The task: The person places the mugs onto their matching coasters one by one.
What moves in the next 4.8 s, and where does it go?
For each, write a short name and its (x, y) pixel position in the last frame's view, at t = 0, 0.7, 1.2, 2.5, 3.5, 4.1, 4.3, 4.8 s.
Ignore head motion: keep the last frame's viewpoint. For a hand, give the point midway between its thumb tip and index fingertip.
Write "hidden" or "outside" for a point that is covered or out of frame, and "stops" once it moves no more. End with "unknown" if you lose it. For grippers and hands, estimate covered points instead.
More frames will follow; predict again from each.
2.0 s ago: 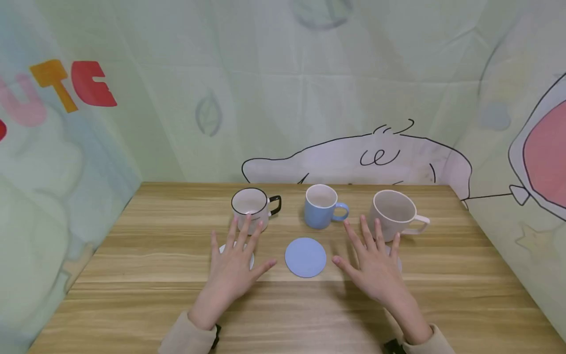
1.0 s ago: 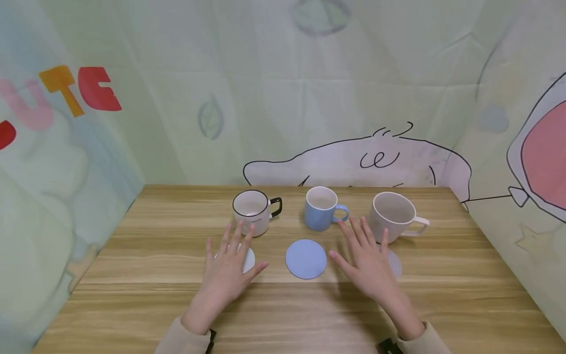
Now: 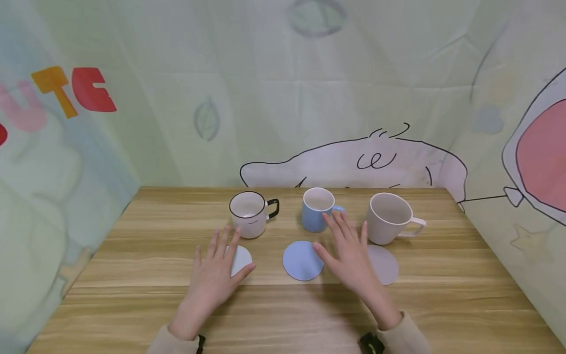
right hand: (307, 228) (299, 222) (290, 218) (282, 207) (277, 201) (272, 198) (270, 198) (266, 198)

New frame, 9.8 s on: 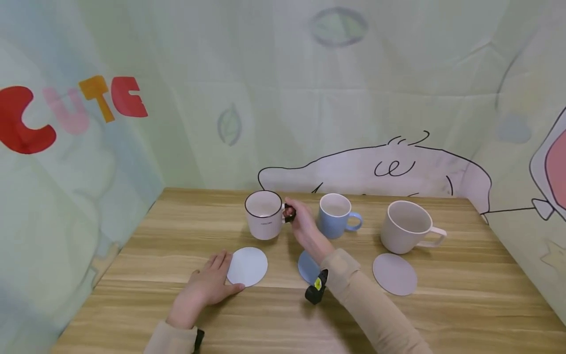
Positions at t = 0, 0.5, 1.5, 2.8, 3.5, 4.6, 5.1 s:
white mug with black rim and handle: (264, 214) (258, 216) (247, 225) (244, 243) (245, 247) (245, 251) (244, 252)
right hand: (277, 201) (273, 203) (263, 211) (260, 225) (259, 228) (259, 233) (260, 236)

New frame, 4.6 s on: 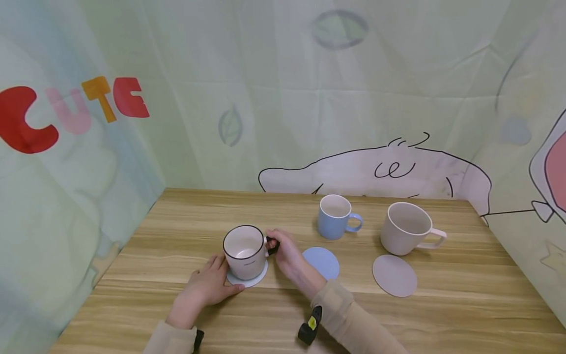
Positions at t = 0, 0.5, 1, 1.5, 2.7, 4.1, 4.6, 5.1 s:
right hand: (260, 234) (260, 236) (260, 237) (257, 237) (281, 231) (316, 219) (322, 216) (327, 213)

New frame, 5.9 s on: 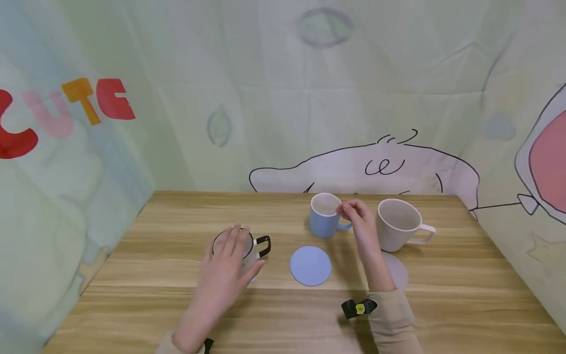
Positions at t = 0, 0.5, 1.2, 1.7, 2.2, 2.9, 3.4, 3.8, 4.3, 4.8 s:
left hand: (246, 244) (261, 247) (274, 249) (280, 250) (289, 251) (290, 252) (291, 254) (291, 256) (292, 260) (291, 262)

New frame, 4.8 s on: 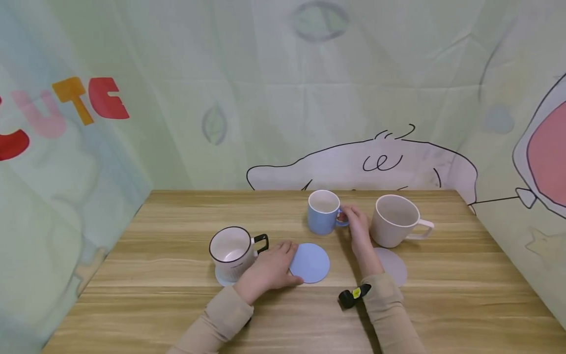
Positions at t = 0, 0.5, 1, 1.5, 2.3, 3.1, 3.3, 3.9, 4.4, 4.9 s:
blue mug: (323, 211) (322, 212) (323, 211) (323, 212) (322, 213) (320, 217) (321, 218) (324, 221) (325, 225) (324, 229)
right hand: (330, 208) (330, 208) (331, 210) (331, 209) (331, 211) (331, 214) (332, 215) (335, 218) (338, 221) (338, 227)

